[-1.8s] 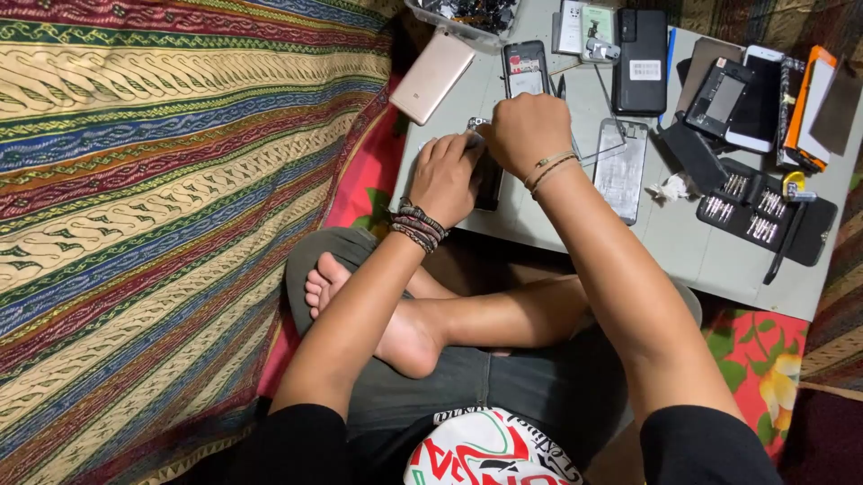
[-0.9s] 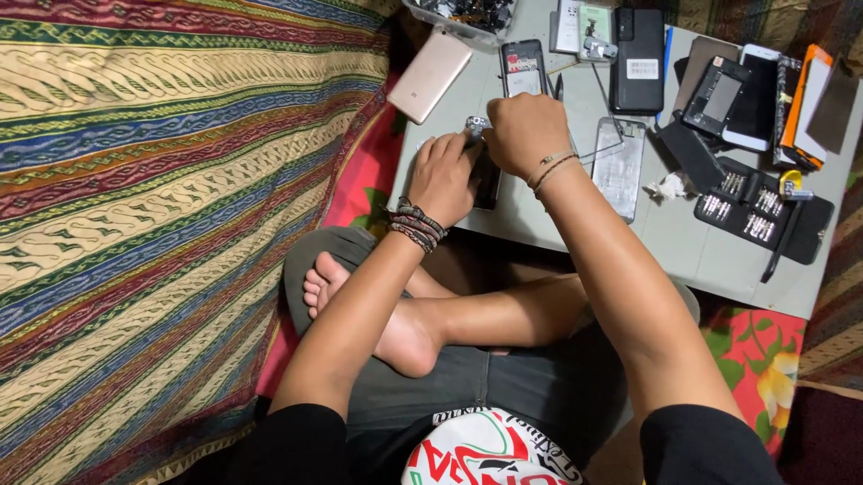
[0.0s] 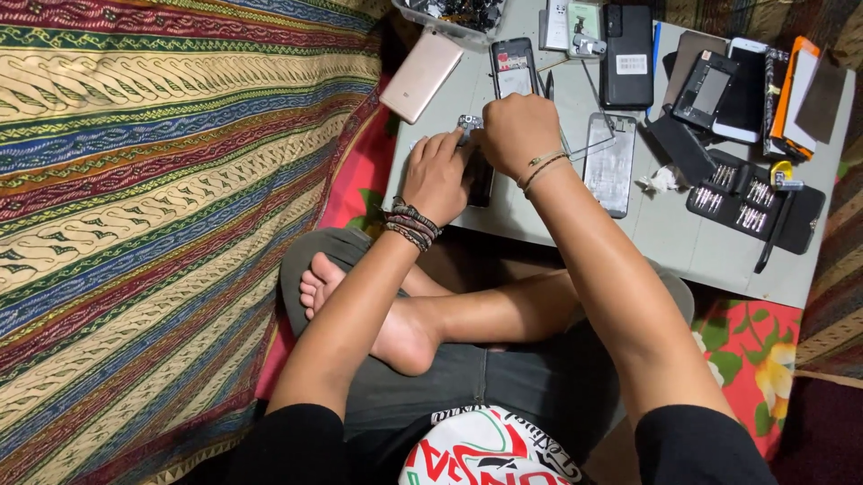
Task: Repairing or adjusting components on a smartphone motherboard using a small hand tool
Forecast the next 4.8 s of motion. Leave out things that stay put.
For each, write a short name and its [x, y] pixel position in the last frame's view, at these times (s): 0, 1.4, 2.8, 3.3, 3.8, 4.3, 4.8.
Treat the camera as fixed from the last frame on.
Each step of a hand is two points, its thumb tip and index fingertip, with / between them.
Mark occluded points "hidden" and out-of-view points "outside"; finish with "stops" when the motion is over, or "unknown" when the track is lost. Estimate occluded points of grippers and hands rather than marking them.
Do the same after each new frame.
small gold precision screwdriver: hidden [567, 133] [578, 132] [578, 132] [576, 132] [549, 136] [526, 149]
left hand: [458, 179]/[465, 152] [483, 153]/[476, 140] [516, 109]/[519, 103] [522, 106]/[521, 92] [528, 100]/[522, 90] [490, 115]/[498, 117] [469, 141]/[477, 141]
right hand: [486, 134]/[500, 131] [573, 128]/[566, 120] [577, 132]/[575, 125] [578, 132]/[576, 124] [577, 132]/[575, 125] [556, 132]/[548, 128] [539, 142]/[543, 142]

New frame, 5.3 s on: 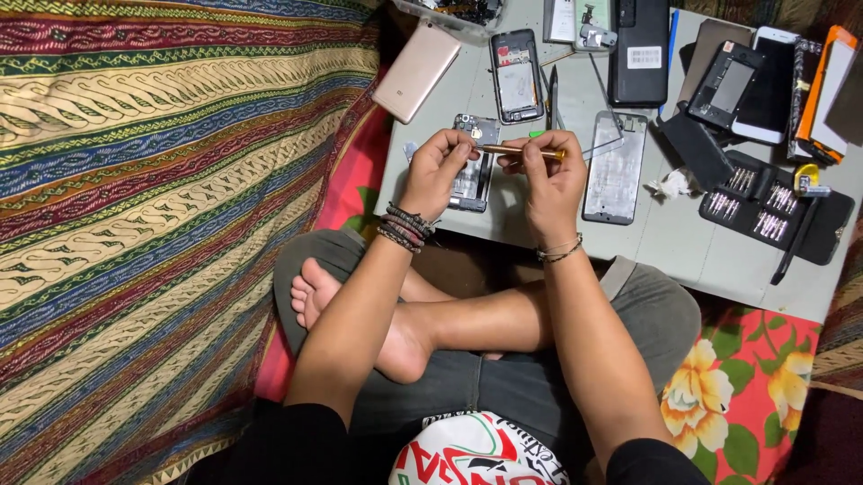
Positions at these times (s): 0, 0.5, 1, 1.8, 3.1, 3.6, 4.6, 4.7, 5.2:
small gold precision screwdriver: [520, 151] [512, 154] [515, 153] [544, 145] [493, 122] hidden hidden hidden hidden
left hand: [466, 143]/[474, 143] [465, 147]/[471, 151] [472, 152]/[476, 153] [481, 160]/[471, 122] [467, 170]/[469, 142] [461, 168]/[464, 144] [462, 166]/[466, 138] [461, 166]/[467, 139] [460, 167]/[465, 147]
right hand: [533, 143]/[537, 145] [527, 144]/[531, 148] [536, 140]/[535, 147] [550, 134]/[555, 139] [486, 126]/[495, 126] [486, 98]/[503, 97] [472, 100]/[497, 99] [475, 91]/[509, 100] [483, 105]/[503, 100]

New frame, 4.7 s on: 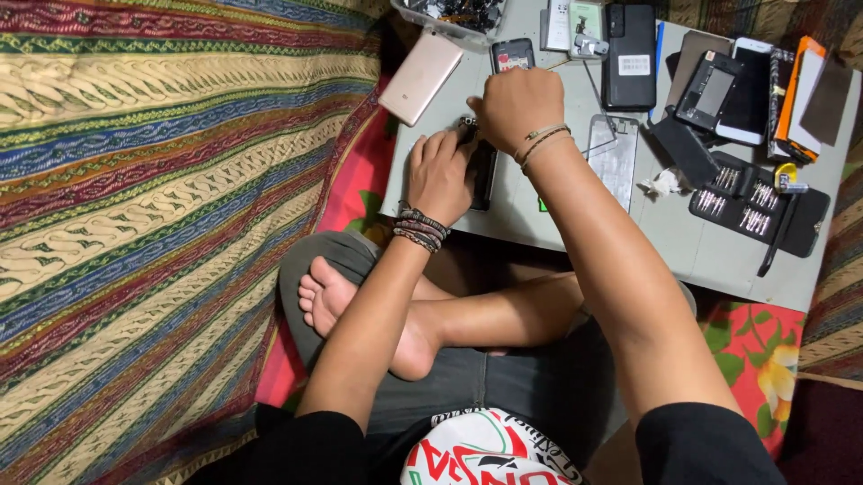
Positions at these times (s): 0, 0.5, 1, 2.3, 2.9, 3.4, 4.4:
small gold precision screwdriver: hidden hidden hidden hidden hidden [584, 131] [596, 118]
left hand: [465, 168]/[470, 142] [464, 170]/[468, 150] [464, 173]/[469, 144] [461, 175]/[468, 155] [461, 173]/[468, 150] [474, 171]/[476, 145] [514, 122]/[519, 121]
right hand: [477, 98]/[509, 106] [484, 111]/[504, 106] [473, 117]/[500, 105] [489, 118]/[504, 108] [484, 119]/[498, 113] [584, 124]/[580, 112] [599, 118]/[597, 111]

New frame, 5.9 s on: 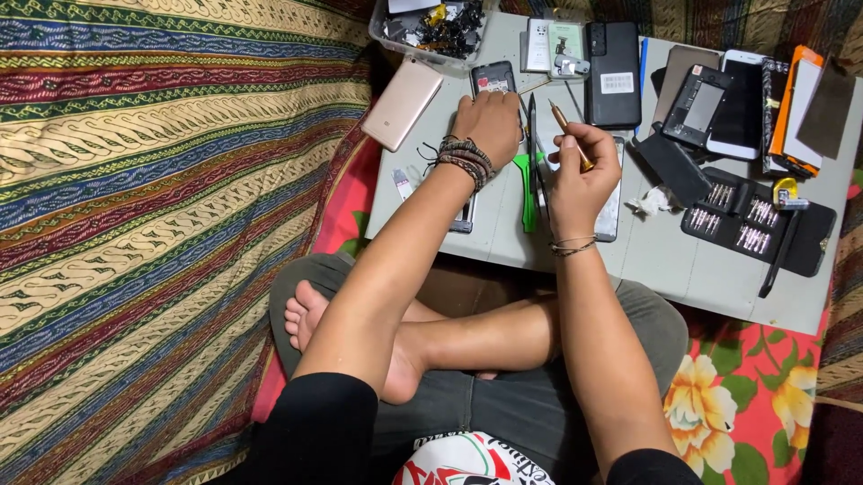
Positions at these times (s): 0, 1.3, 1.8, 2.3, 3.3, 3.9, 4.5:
small gold precision screwdriver: [570, 136] [467, 174] [466, 177] [466, 177] [478, 175] [484, 176] [509, 153]
left hand: [514, 118]/[509, 113] [424, 159]/[431, 159] [424, 158]/[431, 159] [419, 154]/[429, 153] [431, 163]/[441, 167] [442, 168]/[449, 162] [465, 191]/[470, 163]
right hand: [574, 133]/[571, 127] [470, 176]/[466, 163] [470, 179]/[463, 167] [472, 177]/[464, 164] [470, 176]/[477, 161] [479, 174]/[488, 154] [503, 155]/[505, 140]

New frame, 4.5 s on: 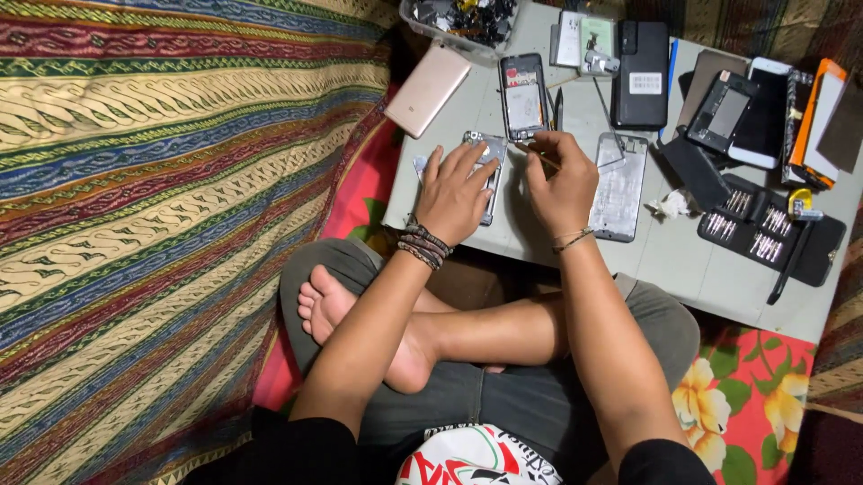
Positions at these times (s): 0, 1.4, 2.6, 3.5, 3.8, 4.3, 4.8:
small gold precision screwdriver: [538, 154] [517, 145] [536, 133] [548, 137] [550, 134] [545, 140] [543, 140]
left hand: [489, 189]/[495, 161] [494, 189]/[497, 162] [506, 200]/[501, 159] [514, 196]/[509, 150] [510, 192]/[506, 144] stops
right hand: [531, 155]/[535, 140] [518, 152]/[521, 131] [530, 139]/[532, 116] [543, 140]/[546, 118] [547, 139]/[548, 116] [544, 144]/[543, 120] [543, 145]/[539, 121]

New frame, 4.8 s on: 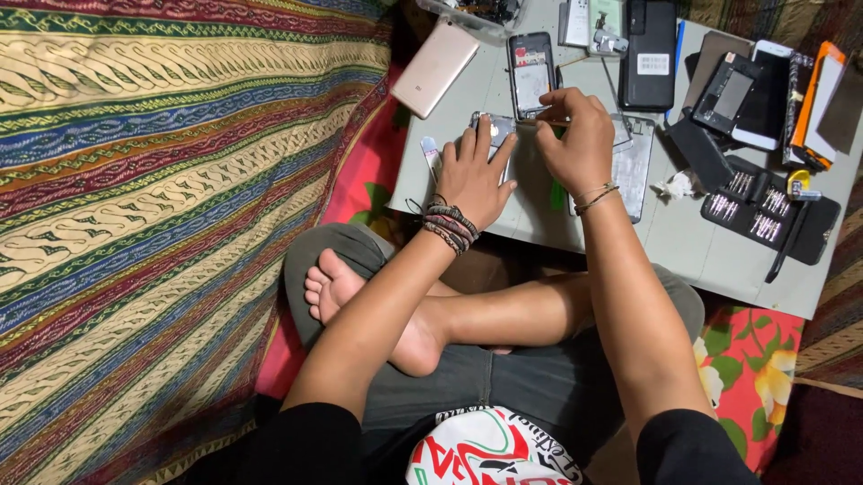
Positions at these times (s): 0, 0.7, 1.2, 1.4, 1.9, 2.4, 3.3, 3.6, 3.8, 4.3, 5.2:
small gold precision screwdriver: [547, 123] [527, 117] [521, 114] hidden hidden hidden hidden hidden hidden hidden [535, 109]
right hand: [548, 128]/[545, 104] [544, 114]/[534, 95] [524, 96]/[561, 101] [525, 104]/[546, 97] [529, 112]/[543, 106] [528, 117]/[547, 107] [522, 118]/[550, 107] [515, 108]/[534, 99] [530, 104]/[532, 101] [526, 110]/[519, 97] [543, 108]/[534, 89]

